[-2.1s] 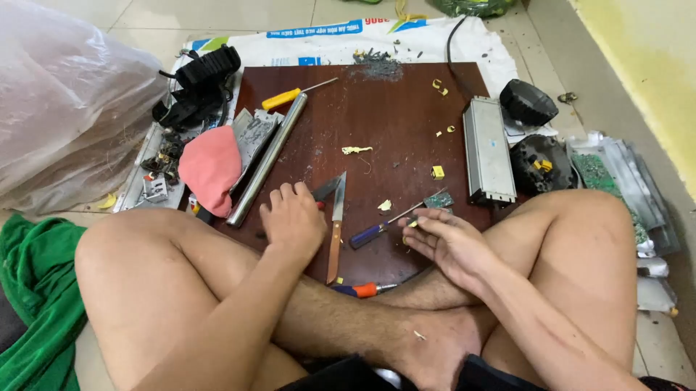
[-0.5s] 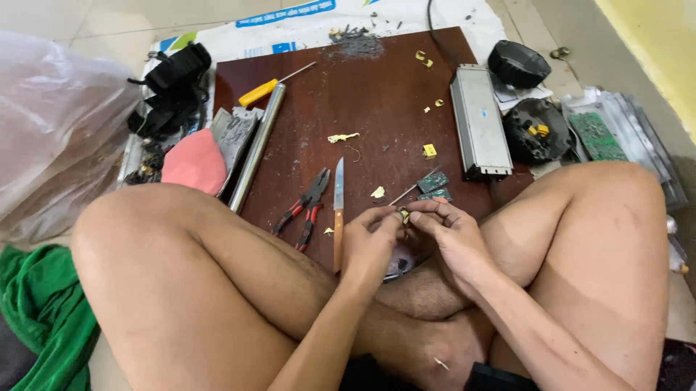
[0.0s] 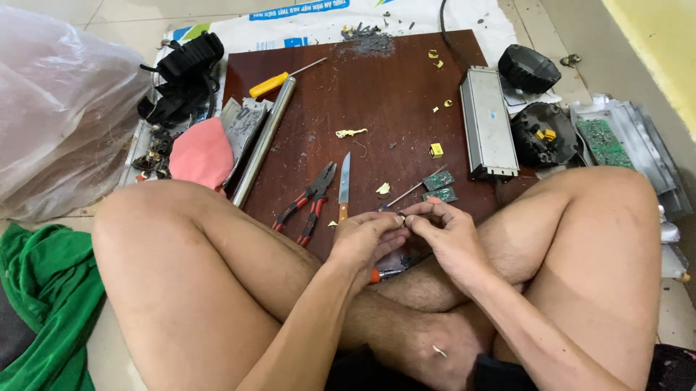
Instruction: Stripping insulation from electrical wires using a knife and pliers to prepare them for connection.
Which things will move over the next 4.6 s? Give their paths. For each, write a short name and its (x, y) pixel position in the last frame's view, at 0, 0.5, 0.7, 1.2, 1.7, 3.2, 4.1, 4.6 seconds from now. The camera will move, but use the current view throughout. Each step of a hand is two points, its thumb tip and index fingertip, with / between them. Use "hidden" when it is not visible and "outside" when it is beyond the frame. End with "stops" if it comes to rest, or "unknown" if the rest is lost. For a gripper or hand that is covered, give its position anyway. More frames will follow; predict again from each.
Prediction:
small yellow-taped coil component: (403, 218) (401, 219) (402, 218) (396, 216) (402, 212) (392, 209) stops
left hand: (400, 220)/(397, 218) (396, 225)/(396, 219) (396, 225)/(397, 221) (389, 222)/(391, 220) (397, 214)/(394, 212) (383, 213)/(387, 215) (381, 210)/(384, 213) (387, 209)/(391, 212)
right hand: (408, 221)/(404, 210) (407, 222)/(403, 213) (408, 223)/(405, 214) (403, 214)/(403, 208) (401, 216)/(406, 202) (400, 199)/(401, 205) (405, 207)/(397, 205) (391, 218)/(393, 210)

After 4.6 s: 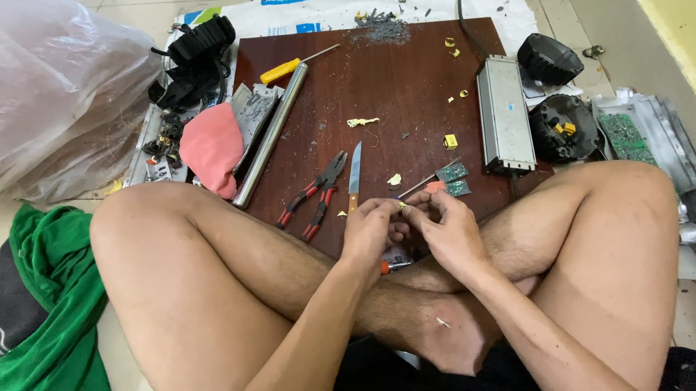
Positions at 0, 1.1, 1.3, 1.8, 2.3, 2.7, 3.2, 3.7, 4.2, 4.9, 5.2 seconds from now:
small yellow-taped coil component: (402, 205) (409, 205) (403, 212) (396, 211) (400, 212) (395, 213) (393, 213) (381, 195) (395, 206) stops
left hand: (397, 203)/(400, 207) (413, 206)/(407, 205) (396, 202)/(394, 207) (390, 198)/(386, 203) (401, 202)/(392, 210) (392, 203)/(385, 211) (393, 212)/(390, 209) (378, 191)/(378, 197) (389, 203)/(388, 206) stops
right hand: (400, 213)/(402, 205) (421, 206)/(414, 214) (417, 209)/(413, 216) (416, 217)/(412, 225) (403, 217)/(408, 210) (395, 221)/(399, 215) (402, 221)/(403, 218) (421, 198)/(420, 188) (397, 214)/(398, 204) (407, 209)/(403, 205) (404, 205)/(402, 206)

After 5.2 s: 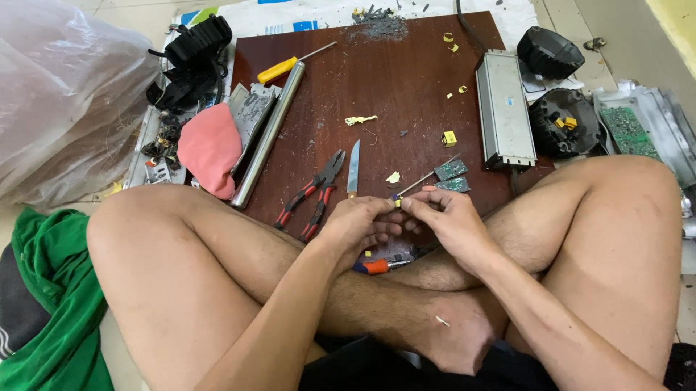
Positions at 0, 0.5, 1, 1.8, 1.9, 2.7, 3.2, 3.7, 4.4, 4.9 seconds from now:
red and black pliers: (318, 186) (318, 186) (319, 191) (379, 184) (380, 185) (384, 193) (412, 173) (427, 175) (425, 181) (430, 176)
small yellow-taped coil component: (397, 203) (399, 204) (420, 179) (420, 173) (417, 173) (420, 173) (432, 135) (440, 140) (438, 148) (444, 141)
left hand: (391, 202)/(393, 207) (394, 211)/(395, 215) (316, 215)/(296, 194) (355, 209)/(364, 167) (359, 211)/(368, 170) (369, 218)/(368, 198) (402, 205)/(393, 182) (435, 204)/(414, 193) (428, 206)/(415, 198) (436, 202)/(424, 191)
right hand: (406, 203)/(404, 204) (403, 209)/(402, 206) (430, 177)/(427, 176) (433, 174)/(433, 174) (431, 175)/(431, 175) (433, 176)/(436, 176) (382, 222)/(375, 205) (397, 261)/(395, 219) (382, 250)/(378, 227) (385, 239)/(383, 207)

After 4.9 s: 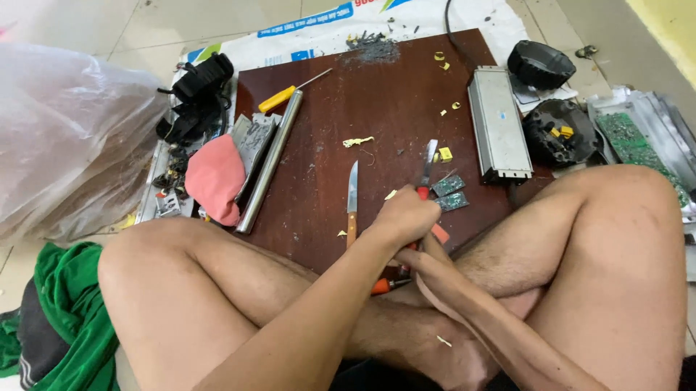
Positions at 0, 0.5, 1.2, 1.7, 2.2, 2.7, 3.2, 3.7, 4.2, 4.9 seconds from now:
red and black pliers: (422, 191) (401, 205) (403, 209) (404, 206) (404, 209) (401, 200) (433, 185) (418, 186) (420, 199) (463, 162)
small yellow-taped coil component: (435, 155) (436, 185) (437, 192) (441, 191) (441, 192) (425, 164) (516, 149) (650, 127) hidden hidden
left hand: (431, 216)/(421, 205) (391, 225)/(392, 203) (397, 232)/(395, 205) (397, 229)/(397, 201) (395, 226)/(393, 203) (401, 220)/(391, 206) (439, 211)/(430, 195) (423, 210)/(413, 203) (410, 212)/(395, 202) (562, 163)/(549, 149)
right hand: (383, 256)/(380, 224) (469, 174)/(447, 187) (457, 200)/(452, 197) (457, 199)/(454, 193) (460, 200)/(456, 195) (428, 221)/(419, 189) (402, 274)/(391, 258) (375, 266)/(386, 224) (534, 175)/(533, 176) (634, 147)/(632, 137)

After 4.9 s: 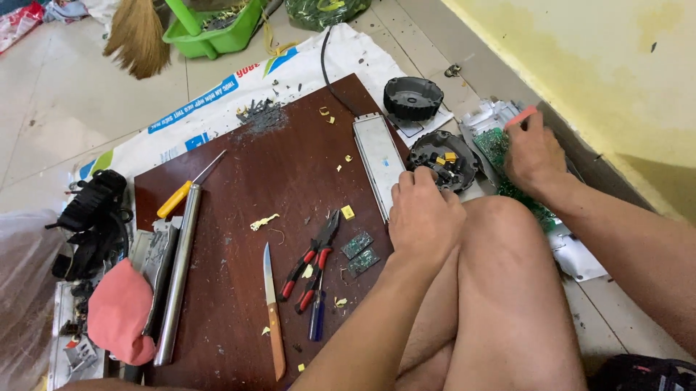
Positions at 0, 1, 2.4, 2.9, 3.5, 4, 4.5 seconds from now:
red and black pliers: (315, 255) (315, 255) (189, 285) (180, 294) stops
wooden-handled knife: (272, 307) (272, 307) (272, 307) (260, 333) (255, 291) (236, 268) (236, 268)
blue-handled screwdriver: (320, 293) (320, 293) (153, 317) (112, 385) stops
small yellow-taped coil component: hidden hidden hidden hidden hidden (295, 301) (289, 316)
yellow cube transformer: (347, 212) (347, 212) (347, 212) (337, 209) (332, 213) (326, 216) (326, 216)
small green circuit board: (357, 244) hidden (347, 241) (347, 225) (343, 227) stops
small green circuit board: (363, 261) hidden hidden (362, 234) (359, 237) stops
small yellow tape scrap: (308, 270) (308, 270) (308, 270) (308, 270) (280, 249) hidden hidden
left hand: (445, 198)/(434, 184) (393, 250)/(391, 239) (227, 298)/(196, 292) (268, 309)/(254, 298) (252, 306)/(252, 302) (314, 308)/(316, 281) (307, 306)/(308, 290)
right hand: (518, 151)/(516, 141) (447, 142)/(464, 136) (340, 267)/(350, 260) (345, 260)/(354, 254) (309, 226)/(316, 240) (318, 285)/(319, 268) (316, 297)/(311, 280)

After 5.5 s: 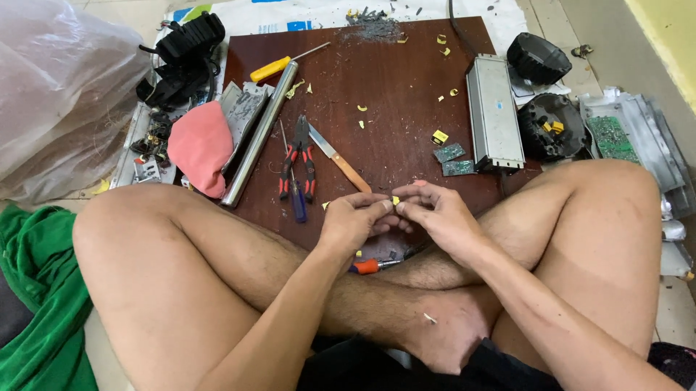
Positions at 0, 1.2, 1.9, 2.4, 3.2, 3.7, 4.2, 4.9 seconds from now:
small yellow-taped coil component: (395, 201) (387, 206) (378, 195) (386, 197) (393, 203) (396, 202) (375, 191) (389, 201)
left hand: (388, 206)/(386, 200) (387, 210)/(387, 195) (383, 201)/(378, 184) (390, 206)/(382, 188) (390, 216)/(386, 200) (398, 212)/(392, 200) (378, 195)/(369, 192) (382, 209)/(387, 201)
right hand: (403, 209)/(397, 194) (405, 199)/(399, 204) (415, 190)/(415, 190) (400, 195)/(399, 186) (400, 215)/(400, 210) (399, 212)/(404, 215) (405, 206)/(400, 208) (397, 210)/(396, 201)

